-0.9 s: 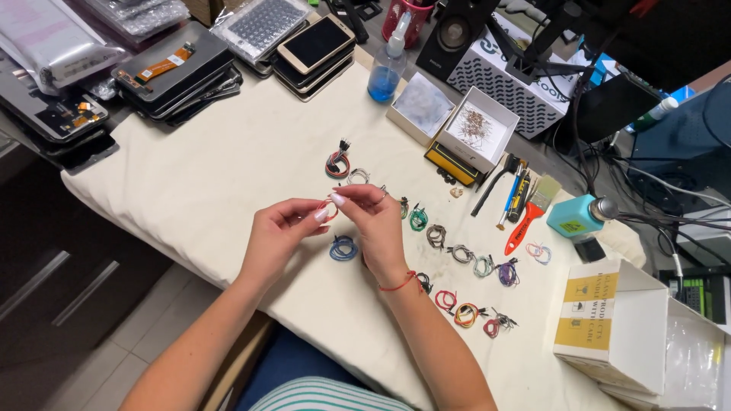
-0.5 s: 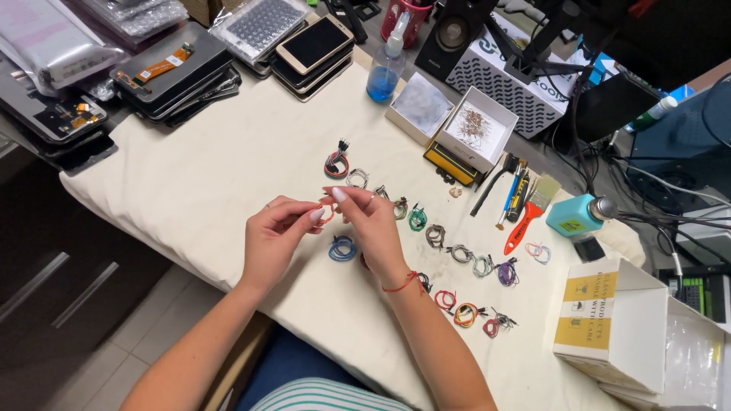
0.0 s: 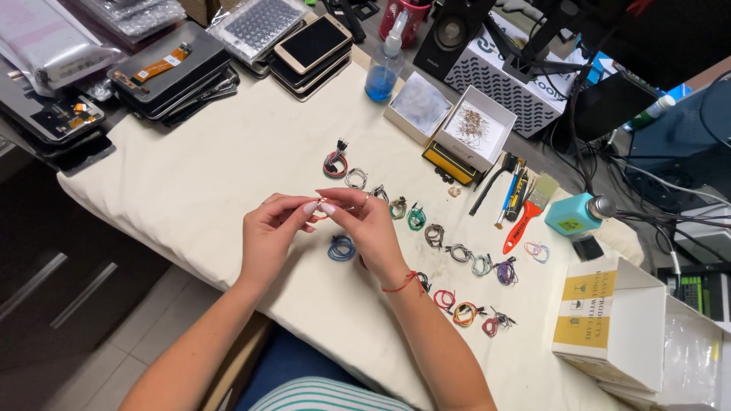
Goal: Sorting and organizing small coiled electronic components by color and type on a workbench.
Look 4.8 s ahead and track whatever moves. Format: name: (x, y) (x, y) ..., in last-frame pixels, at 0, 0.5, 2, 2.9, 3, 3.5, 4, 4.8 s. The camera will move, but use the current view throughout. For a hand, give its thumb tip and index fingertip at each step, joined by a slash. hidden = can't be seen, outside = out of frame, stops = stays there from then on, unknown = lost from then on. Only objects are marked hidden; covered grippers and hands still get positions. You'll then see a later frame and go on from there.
left hand: (315, 205)/(317, 198) (314, 205)/(316, 202) (324, 216)/(330, 218) (320, 215)/(296, 197) (320, 213)/(295, 198) (316, 212)/(302, 203) (316, 212)/(314, 196) (318, 211)/(324, 207)
right hand: (320, 208)/(319, 188) (321, 211)/(319, 203) (330, 207)/(332, 192) (328, 203)/(320, 199) (329, 202)/(322, 200) (327, 203)/(324, 213) (326, 206)/(324, 196) (459, 176)/(453, 169)

